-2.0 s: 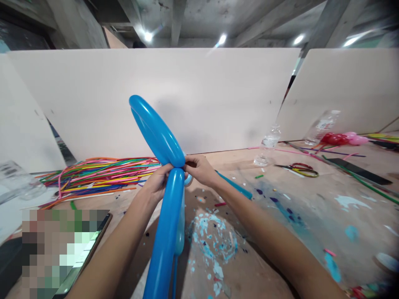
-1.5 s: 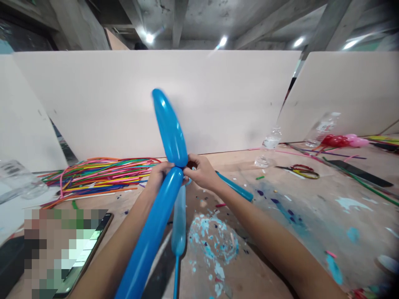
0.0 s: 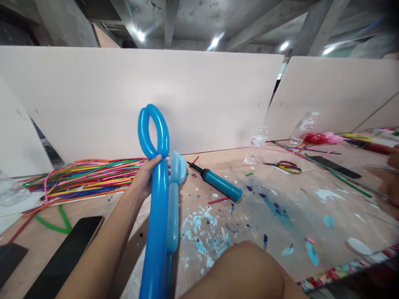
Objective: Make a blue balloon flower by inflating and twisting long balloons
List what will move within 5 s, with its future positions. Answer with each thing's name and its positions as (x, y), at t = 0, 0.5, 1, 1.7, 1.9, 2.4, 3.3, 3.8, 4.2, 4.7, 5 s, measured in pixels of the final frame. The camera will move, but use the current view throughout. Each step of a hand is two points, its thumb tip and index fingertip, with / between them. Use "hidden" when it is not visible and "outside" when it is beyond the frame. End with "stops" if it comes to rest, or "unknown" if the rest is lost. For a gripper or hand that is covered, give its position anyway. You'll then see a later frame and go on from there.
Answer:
dark blue long balloon: (160, 179) (161, 179) (151, 175) (197, 154) (191, 148) (190, 146) (176, 153) (182, 158) (204, 138) (199, 145) (192, 160)
left hand: (163, 156)/(166, 160) (168, 159)/(166, 157) (153, 151)/(154, 155) (153, 161)/(148, 153) (159, 164)/(155, 153) unknown

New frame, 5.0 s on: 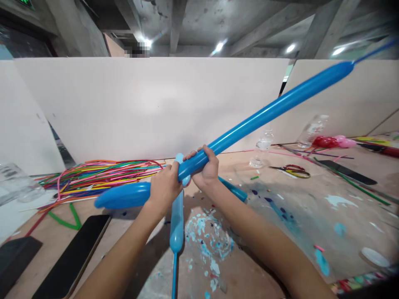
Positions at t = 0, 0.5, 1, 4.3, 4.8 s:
dark blue long balloon: (196, 162) (192, 176) (192, 179) hidden (146, 155)
left hand: (178, 178)/(179, 167) (177, 185)/(180, 179) (181, 186)/(181, 182) (177, 162)/(175, 161) (161, 154)/(159, 155)
right hand: (204, 144)/(201, 150) (204, 151)/(200, 162) (201, 155)/(200, 166) unknown

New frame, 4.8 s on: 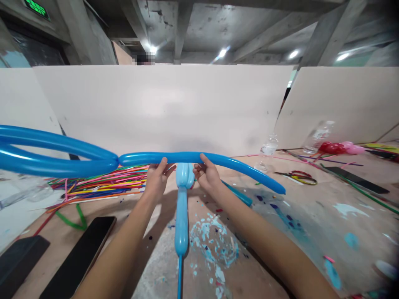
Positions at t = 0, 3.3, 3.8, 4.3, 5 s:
dark blue long balloon: (153, 158) hidden (206, 88) (188, 160) (198, 152)
light blue twisted balloon: (182, 203) (258, 49) (270, 44) (158, 137) (154, 136)
right hand: (199, 155)/(200, 161) (238, 130)/(229, 119) (236, 109)/(222, 116) (188, 166)/(192, 161) (190, 163)/(187, 161)

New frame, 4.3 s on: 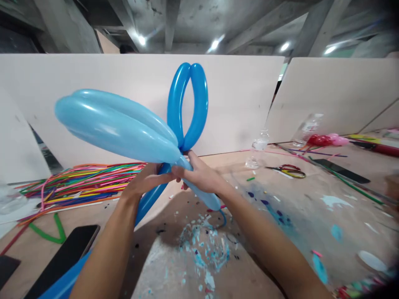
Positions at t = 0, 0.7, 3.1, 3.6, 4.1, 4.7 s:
dark blue long balloon: (171, 162) (183, 153) (162, 163) (188, 136) (179, 140) (179, 130)
light blue twisted balloon: (137, 137) (132, 137) hidden (212, 101) (209, 102) (189, 95)
left hand: (178, 174)/(180, 169) (174, 163)/(173, 159) (161, 171)/(161, 156) (182, 172)/(179, 158) (114, 148)/(112, 147) (115, 152)/(118, 155)

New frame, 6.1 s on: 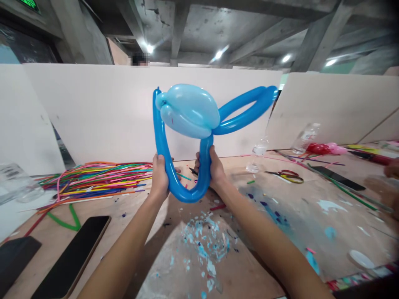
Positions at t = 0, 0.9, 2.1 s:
dark blue long balloon: (204, 162) (180, 160) (179, 152)
light blue twisted balloon: (190, 115) (152, 152) (163, 189)
right hand: (211, 144)/(198, 156) (185, 161)/(179, 173) unknown

